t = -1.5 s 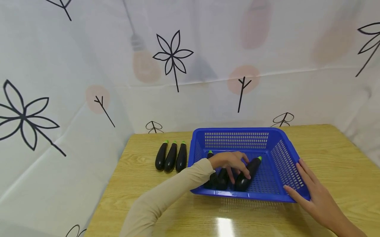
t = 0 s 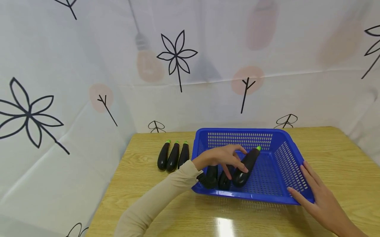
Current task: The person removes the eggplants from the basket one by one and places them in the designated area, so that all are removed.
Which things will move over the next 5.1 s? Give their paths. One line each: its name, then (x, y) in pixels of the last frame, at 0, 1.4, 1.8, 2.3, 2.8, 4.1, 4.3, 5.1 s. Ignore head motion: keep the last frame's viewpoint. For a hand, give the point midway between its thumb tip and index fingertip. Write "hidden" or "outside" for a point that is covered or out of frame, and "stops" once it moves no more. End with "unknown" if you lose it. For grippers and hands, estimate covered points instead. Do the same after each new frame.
dark eggplant with green stem: (246, 167) (227, 161) (220, 163) (213, 163) (208, 162) (194, 160) (192, 159) (183, 158)
left hand: (254, 163) (232, 160) (226, 158) (218, 158) (213, 158) (198, 155) (196, 154) (187, 152)

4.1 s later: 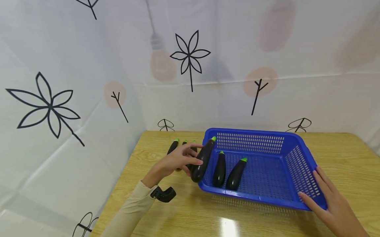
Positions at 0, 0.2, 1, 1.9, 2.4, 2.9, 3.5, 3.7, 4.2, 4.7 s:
dark eggplant with green stem: (204, 159) (202, 159) (192, 157) (186, 157) (181, 156) (175, 154) (168, 153) stops
left hand: (208, 154) (206, 154) (197, 151) (186, 153) (179, 153) (173, 150) (166, 149) stops

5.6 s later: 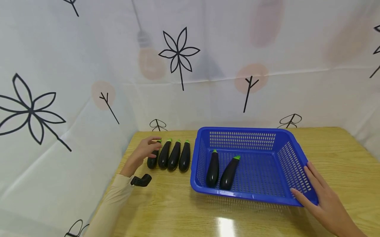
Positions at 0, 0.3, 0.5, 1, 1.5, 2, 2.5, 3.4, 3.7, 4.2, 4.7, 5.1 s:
left hand: (167, 141) (176, 140) (182, 140) (192, 143) (204, 146) (215, 149) (224, 153) (229, 160) (229, 164) (230, 161) (227, 154) (227, 155)

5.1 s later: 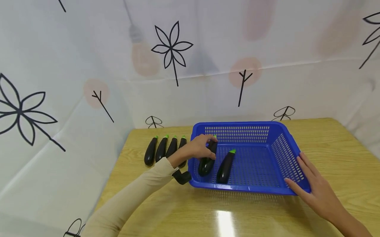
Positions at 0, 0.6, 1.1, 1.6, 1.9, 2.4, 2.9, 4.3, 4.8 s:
dark eggplant with green stem: (208, 157) (202, 156) (192, 155) (183, 156) (179, 155) (172, 156) (163, 156) (148, 157) (143, 157)
left hand: (223, 150) (216, 148) (207, 147) (196, 147) (192, 147) (185, 147) (175, 146) (159, 148) (154, 148)

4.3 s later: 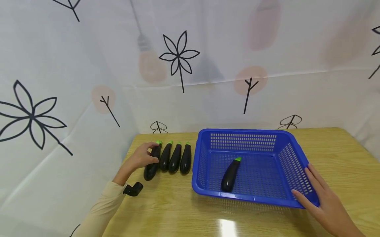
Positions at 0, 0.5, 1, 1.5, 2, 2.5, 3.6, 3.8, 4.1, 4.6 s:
dark eggplant with green stem: (153, 162) (146, 163) (146, 162) (143, 161) (144, 159) (145, 158) (145, 161) stops
left hand: (164, 153) (159, 153) (155, 152) (153, 152) (153, 150) (154, 150) (167, 141) (171, 140) (178, 141) (190, 143)

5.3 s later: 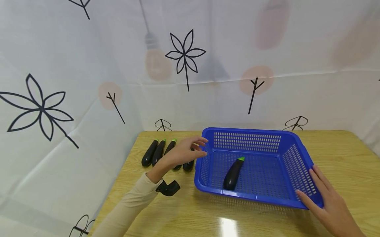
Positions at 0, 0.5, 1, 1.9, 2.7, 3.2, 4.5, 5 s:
dark eggplant with green stem: (233, 174) (233, 174) (233, 174) (234, 174) (234, 172) (233, 166) (197, 157) (177, 154)
left hand: (213, 148) (230, 154) (245, 160) (250, 169) (251, 168) (250, 164) (212, 151) (192, 148)

